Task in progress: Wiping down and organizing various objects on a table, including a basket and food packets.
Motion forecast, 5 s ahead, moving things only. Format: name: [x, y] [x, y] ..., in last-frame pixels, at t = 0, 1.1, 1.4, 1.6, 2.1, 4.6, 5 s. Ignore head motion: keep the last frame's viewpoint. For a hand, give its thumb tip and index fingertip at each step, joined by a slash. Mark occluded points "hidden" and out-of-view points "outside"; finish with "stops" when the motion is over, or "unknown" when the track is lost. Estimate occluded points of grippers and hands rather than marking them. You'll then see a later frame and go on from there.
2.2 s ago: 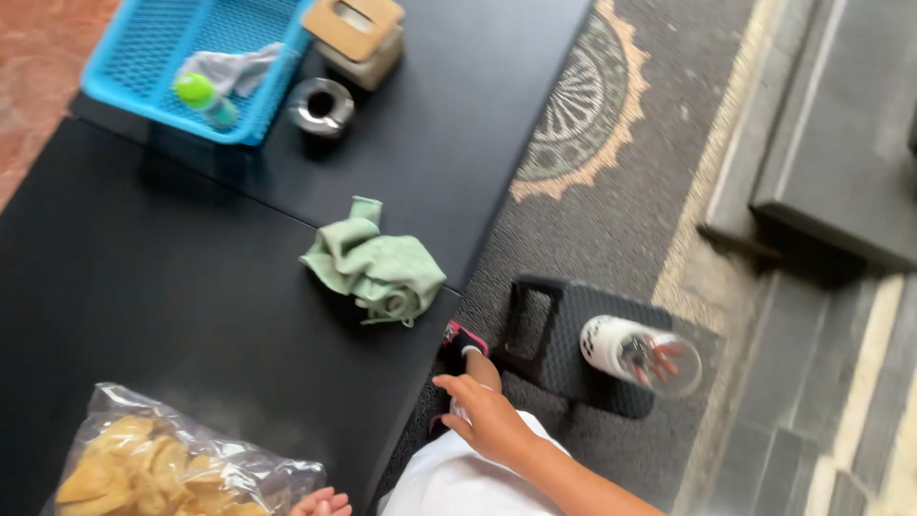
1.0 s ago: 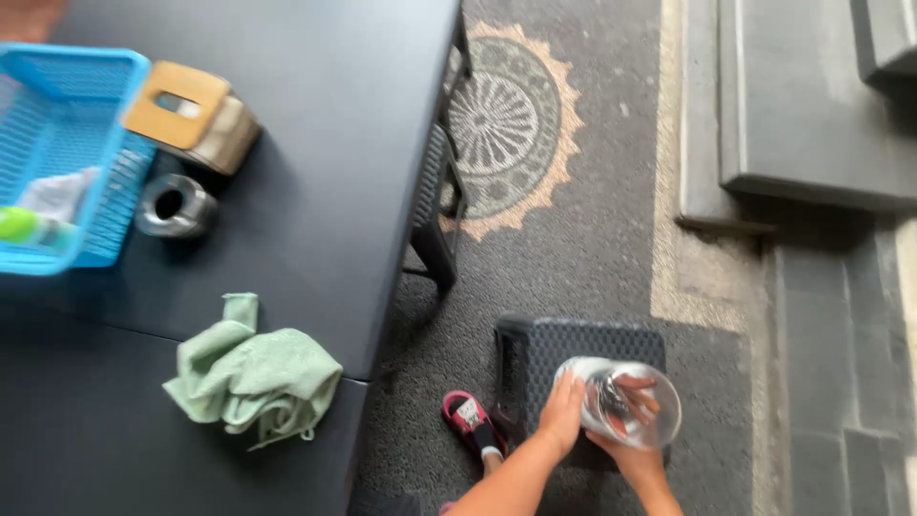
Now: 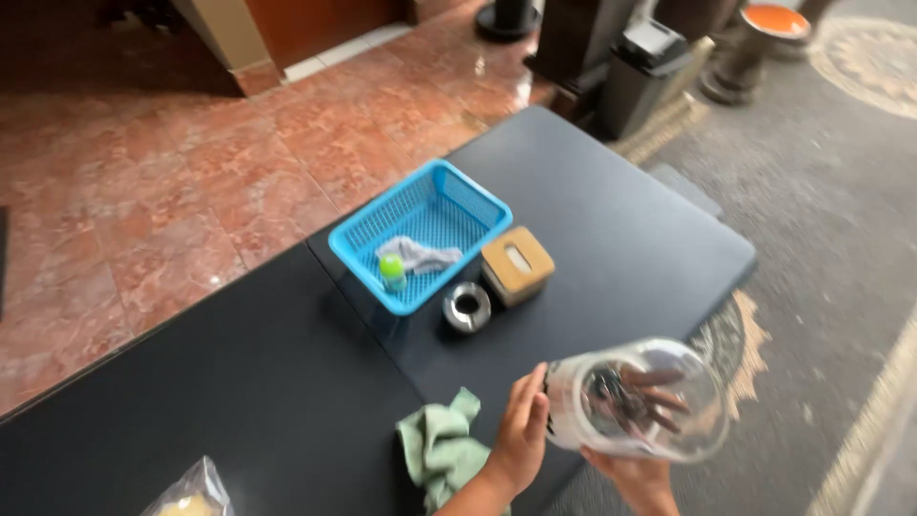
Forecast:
checkered cutlery holder with clear dome lid: [630, 401] [539, 178] [463, 207] [447, 220] [446, 228] hidden [436, 343]
blue plastic basket: [420, 235] [340, 332] [339, 382] [350, 388] [364, 390] [350, 431] [350, 431]
green cloth: [441, 449] [441, 449] [441, 449] [441, 449] [441, 449] [441, 449] [455, 507]
large clear plastic bag: [193, 494] [193, 494] [193, 494] [193, 494] [193, 494] outside outside
left hand: [541, 403]/[533, 369] [289, 446]/[291, 450] [294, 512]/[298, 511] outside [311, 514]/[317, 512] outside outside
right hand: [582, 447]/[605, 400] [516, 236]/[523, 210] [449, 259]/[477, 213] [436, 267]/[467, 225] [438, 273]/[472, 229] unknown

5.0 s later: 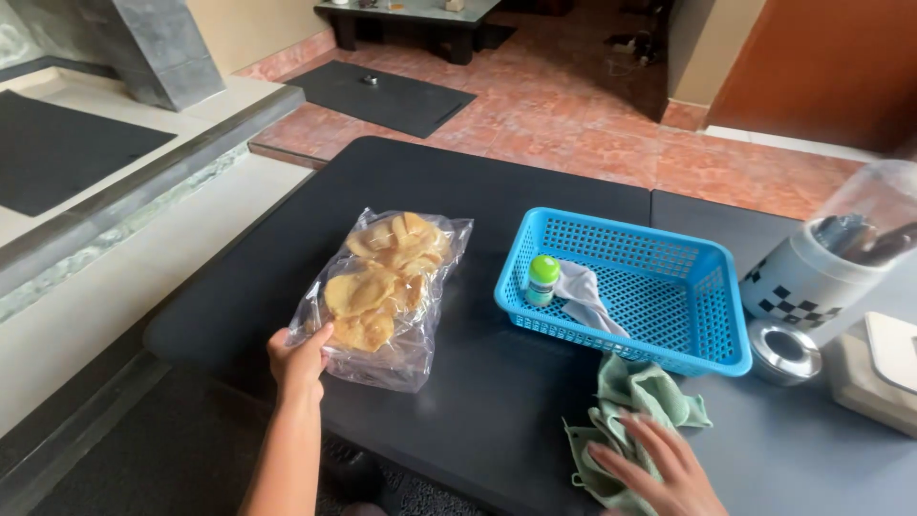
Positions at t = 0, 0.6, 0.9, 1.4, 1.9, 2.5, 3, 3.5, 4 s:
green cloth: [635, 427] [768, 432] stops
white cloth: [585, 298] [585, 298] [585, 298] [585, 298] [585, 298] [585, 298] [584, 299] [663, 426] [657, 466]
large clear plastic bag: [384, 297] [387, 349] [430, 372] [389, 355] [410, 366] [387, 360] [380, 357] [377, 337] [377, 337]
left hand: [334, 326]/[291, 329] [351, 419]/[356, 412] [380, 447]/[390, 438] [259, 401]/[260, 404] [293, 320]/[294, 345] [271, 296]/[285, 302] [261, 282]/[260, 287] [495, 286]/[493, 243] [560, 288]/[553, 250]
right hand: [594, 507]/[588, 436] [639, 472]/[642, 448] [475, 451]/[465, 450] [576, 400]/[585, 395] [598, 443]/[582, 424] [525, 396]/[521, 364] [592, 309]/[598, 296] [682, 422]/[686, 406] [696, 491]/[674, 436]

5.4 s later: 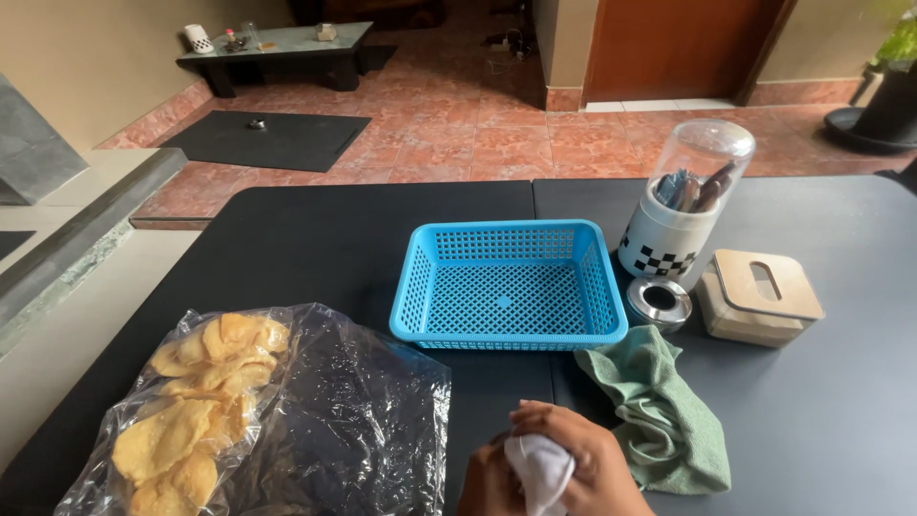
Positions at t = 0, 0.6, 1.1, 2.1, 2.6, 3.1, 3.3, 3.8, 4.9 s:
blue plastic basket: [507, 287] [507, 287] [507, 287] [507, 287] [507, 287] [507, 287] [523, 295] [501, 264] [501, 264]
white cloth: [540, 472] [566, 450] [618, 467] [793, 417] [825, 428] hidden hidden hidden hidden
small jar with green cap: hidden [530, 424] [560, 448] [785, 370] [758, 356] hidden hidden hidden hidden
large clear plastic bag: [272, 416] [272, 416] [272, 416] [272, 416] [272, 416] [331, 425] [344, 412] [331, 411] [269, 304]
left hand: [540, 465]/[539, 423] [509, 425]/[525, 398] [569, 458]/[569, 418] outside/[634, 464] outside/[544, 506] [131, 426]/[116, 428] [152, 405]/[157, 429] [143, 402]/[163, 402] [157, 69]/[178, 68]
right hand: [532, 460]/[524, 431] [566, 423]/[560, 381] [610, 451]/[601, 423] [758, 386]/[772, 356] [792, 424]/[830, 402] [549, 422]/[555, 403] [507, 341]/[520, 347] [456, 354]/[468, 340] [414, 380]/[433, 342]

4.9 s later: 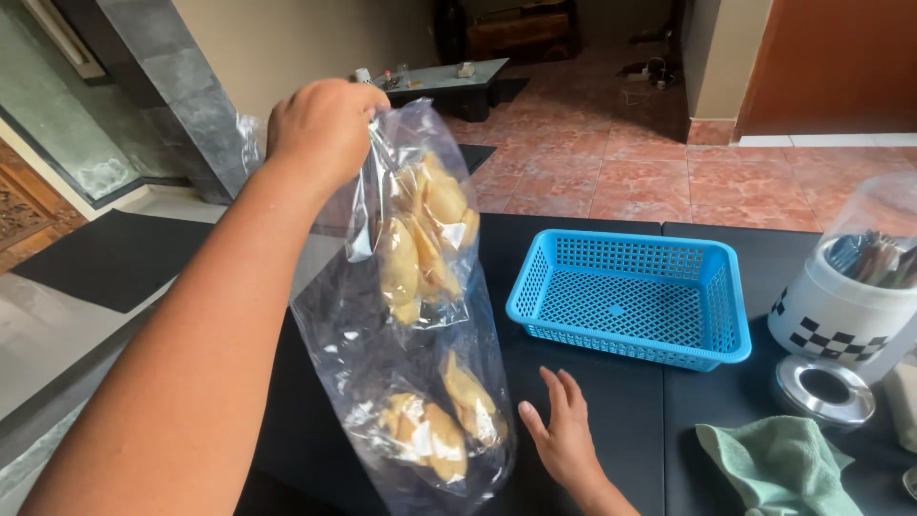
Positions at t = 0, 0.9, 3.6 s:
large clear plastic bag: [408, 308] [396, 226] [497, 463]
left hand: [368, 111]/[380, 110] [305, 298]/[222, 272] unknown
right hand: [523, 405]/[546, 371] [494, 162]/[498, 165] [718, 410]/[708, 404]

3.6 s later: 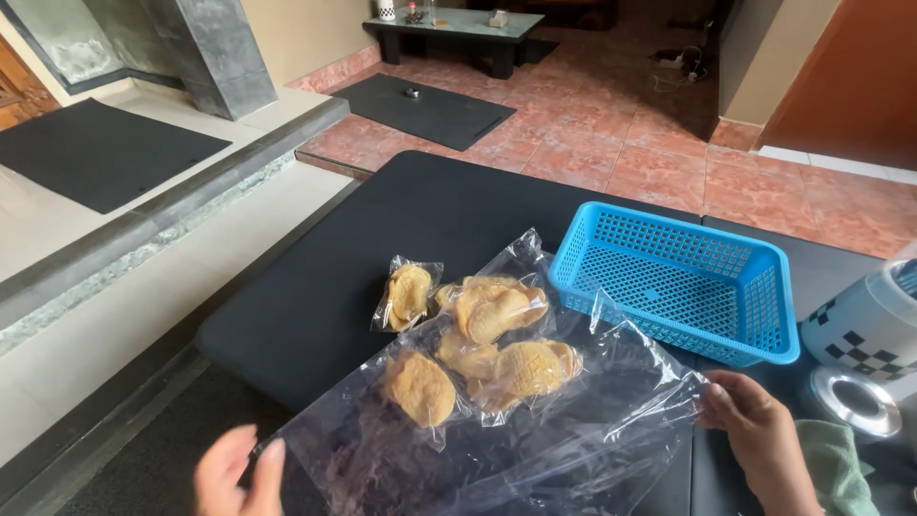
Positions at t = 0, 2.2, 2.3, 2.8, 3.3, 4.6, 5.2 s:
large clear plastic bag: [494, 409] [500, 414] [484, 411] [481, 401] [506, 415] [541, 422] [546, 448]
right hand: [716, 386]/[705, 380] outside/[613, 497] [639, 497]/[628, 476] [738, 453]/[741, 412] [640, 473]/[666, 348] [649, 408]/[617, 413] [645, 454]/[625, 446]

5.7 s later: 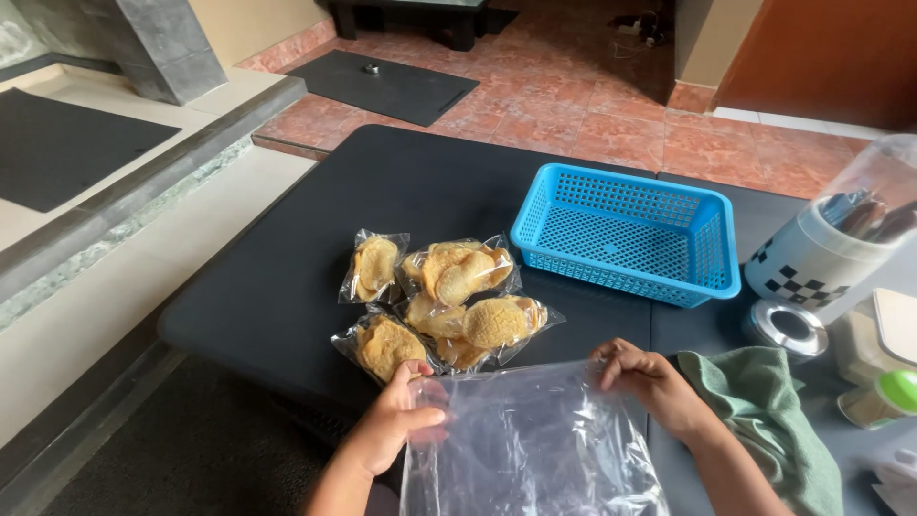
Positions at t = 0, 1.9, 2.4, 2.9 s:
blue plastic basket: [625, 235] [623, 230] [636, 199] [641, 187]
large clear plastic bag: [527, 444] hidden [579, 334] [589, 330]
right hand: [611, 378]/[602, 386] [656, 296]/[661, 268] [673, 274]/[694, 266] [663, 286]/[684, 285]

